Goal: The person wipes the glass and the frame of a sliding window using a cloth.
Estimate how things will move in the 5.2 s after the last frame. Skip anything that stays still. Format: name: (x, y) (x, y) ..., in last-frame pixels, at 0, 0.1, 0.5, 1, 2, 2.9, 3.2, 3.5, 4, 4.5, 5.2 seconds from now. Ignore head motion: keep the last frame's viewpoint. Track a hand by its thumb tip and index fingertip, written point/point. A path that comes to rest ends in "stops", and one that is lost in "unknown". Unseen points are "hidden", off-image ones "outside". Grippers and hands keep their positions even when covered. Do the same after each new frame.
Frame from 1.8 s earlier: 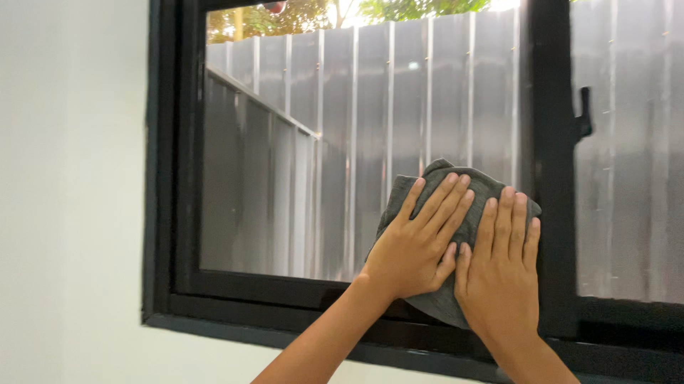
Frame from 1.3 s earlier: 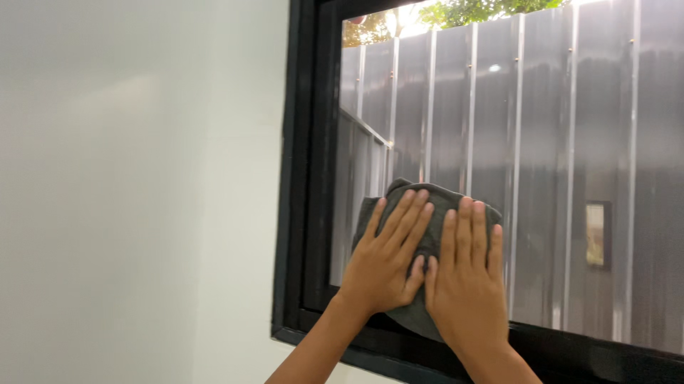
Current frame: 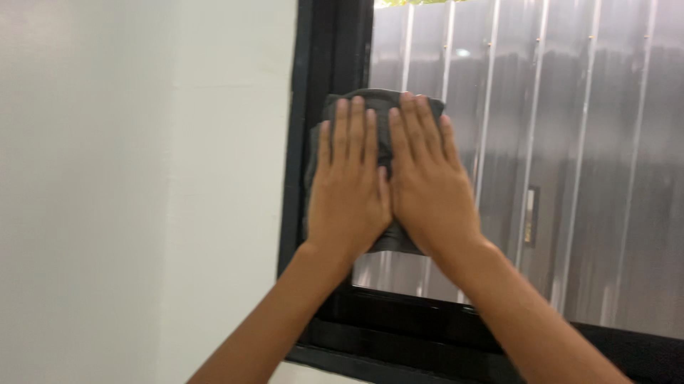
dark gray cloth: (379, 171) (371, 194) (417, 253) (667, 294) (632, 206) (372, 36) outside outside outside outside (422, 53)
left hand: (384, 176)/(372, 118) (378, 197)/(364, 142) (432, 261)/(408, 207) outside/(677, 232) (670, 212)/outside (376, 37)/outside outside outside outside outside (429, 29)/outside
right hand: (388, 169)/(394, 117) (382, 191)/(385, 139) (436, 251)/(431, 198) outside (639, 199)/(659, 157) (384, 16)/outside outside outside outside outside (440, 19)/outside

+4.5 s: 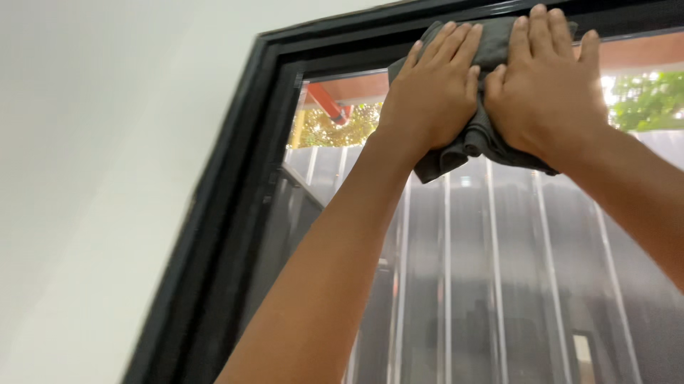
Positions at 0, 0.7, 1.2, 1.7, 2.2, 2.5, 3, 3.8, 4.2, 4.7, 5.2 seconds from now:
dark gray cloth: (481, 96) (374, 173) (456, 175) outside (617, 295) (462, 276) (324, 307) outside outside outside (645, 233)
left hand: (478, 74)/(481, 29) (376, 154)/(354, 113) (461, 161)/(429, 112) outside (624, 303)/(647, 222) (461, 285)/(481, 210) (323, 312)/(320, 244) outside/(358, 351) outside outside outside/(665, 142)
right hand: (497, 75)/(523, 22) (384, 146)/(382, 104) (474, 150)/(464, 100) outside (644, 304)/outside (474, 286)/(515, 220) (338, 306)/(355, 242) outside/(397, 363) outside outside outside

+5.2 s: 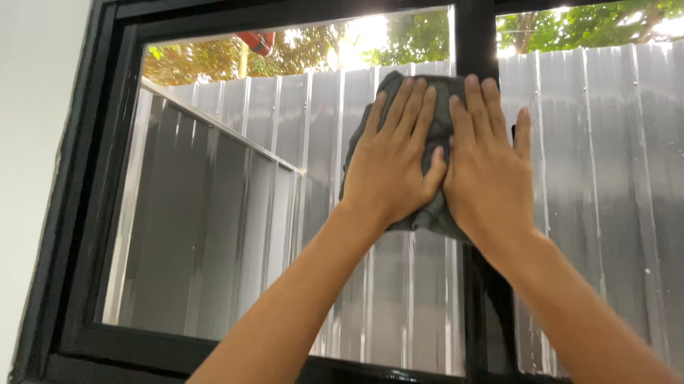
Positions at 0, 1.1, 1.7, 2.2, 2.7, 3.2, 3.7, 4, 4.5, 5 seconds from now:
dark gray cloth: (424, 156) (328, 70) (276, 97) (269, 166) (285, 169) (413, 136) (447, 192) (413, 263) (298, 266) (251, 278)
left hand: (444, 156)/(436, 95) (324, 56)/(321, 11) (272, 86)/(264, 47) (271, 159)/(257, 120) (300, 163)/(269, 123) (431, 125)/(398, 79) (467, 193)/(449, 141) (421, 271)/(423, 209) (292, 268)/(297, 215) (269, 284)/(248, 233)
right hand: (453, 150)/(457, 104) (332, 53)/(347, 9) (276, 85)/(288, 46) (273, 160)/(279, 119) (289, 159)/(289, 120) (431, 126)/(429, 79) (473, 192)/(482, 140) (435, 268)/(452, 215) (315, 266)/(332, 216) (275, 275)/(261, 233)

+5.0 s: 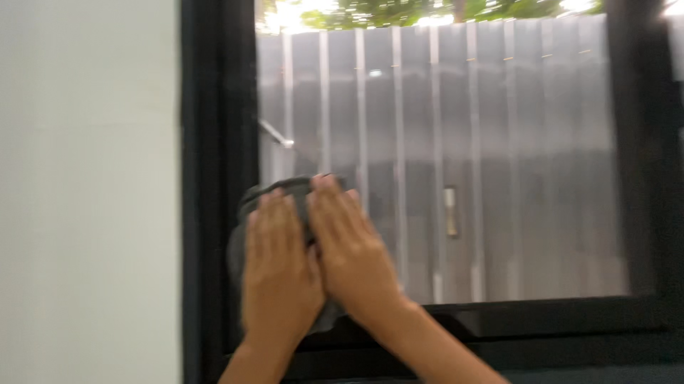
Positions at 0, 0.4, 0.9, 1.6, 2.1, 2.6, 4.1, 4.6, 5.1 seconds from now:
dark gray cloth: (299, 254) (333, 292) (530, 316) (518, 302) (561, 267) (668, 230) (557, 252) (596, 253) outside
left hand: (312, 258)/(287, 207) (355, 299)/(316, 252) (555, 322)/(507, 261) (558, 327)/(555, 242) (593, 282)/(601, 201) outside (528, 297)/(573, 201) (571, 294)/(625, 208) outside
right hand: (324, 247)/(308, 204) (355, 281)/(340, 247) (570, 296)/(544, 258) (548, 298)/(540, 244) (560, 272)/(577, 202) (671, 235)/outside (539, 285)/(566, 197) (591, 290)/(614, 207) outside

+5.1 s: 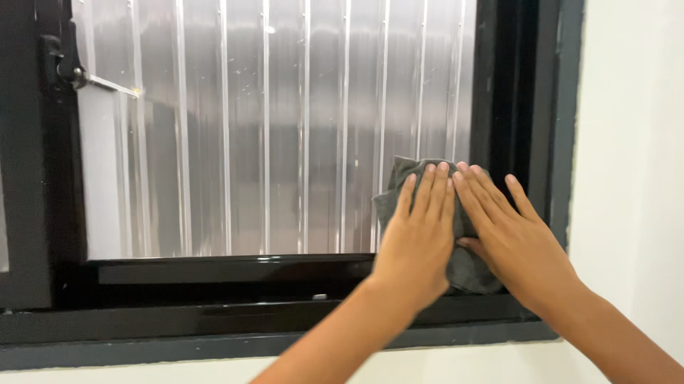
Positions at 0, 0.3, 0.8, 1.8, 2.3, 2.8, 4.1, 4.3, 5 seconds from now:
dark gray cloth: (445, 226) (410, 223) (404, 200) (233, 172) (356, 148) (420, 128) (274, 81) (266, 78) (423, 27)
left hand: (441, 262)/(453, 185) (428, 243)/(428, 183) (402, 184)/(412, 142) (215, 154)/(191, 114) (370, 118)/(351, 81) (445, 115)/(445, 66) (278, 50)/(244, 1) (278, 43)/outside outside
right hand: (462, 244)/(455, 184) (438, 244)/(434, 183) (408, 189)/(423, 139) (212, 152)/(198, 103) (373, 121)/(369, 77) (437, 115)/(457, 71) (275, 55)/(256, 2) (274, 49)/outside (439, 6)/outside

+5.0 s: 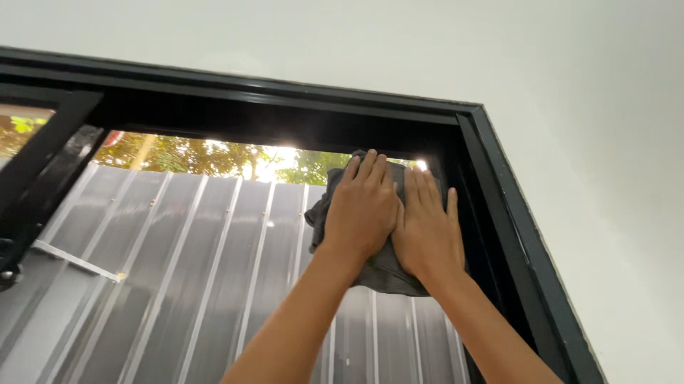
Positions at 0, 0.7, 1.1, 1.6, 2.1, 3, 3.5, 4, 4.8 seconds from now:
dark gray cloth: (383, 224) (317, 206) (197, 197) (228, 208) (392, 210) (209, 228) (135, 288) (374, 267) (239, 375)
left hand: (401, 188)/(393, 165) (325, 182)/(324, 155) (195, 168)/(189, 135) (232, 183)/(220, 146) (401, 193)/(386, 150) (199, 203)/(202, 158) (139, 267)/(123, 211) (384, 256)/(371, 204) (239, 364)/(263, 296)
right hand: (395, 207)/(406, 174) (324, 184)/(344, 151) (200, 174)/(212, 138) (241, 183)/(250, 148) (404, 199)/(412, 165) (209, 210)/(241, 167) (149, 266)/(159, 209) (388, 259)/(398, 216) (257, 367)/(283, 300)

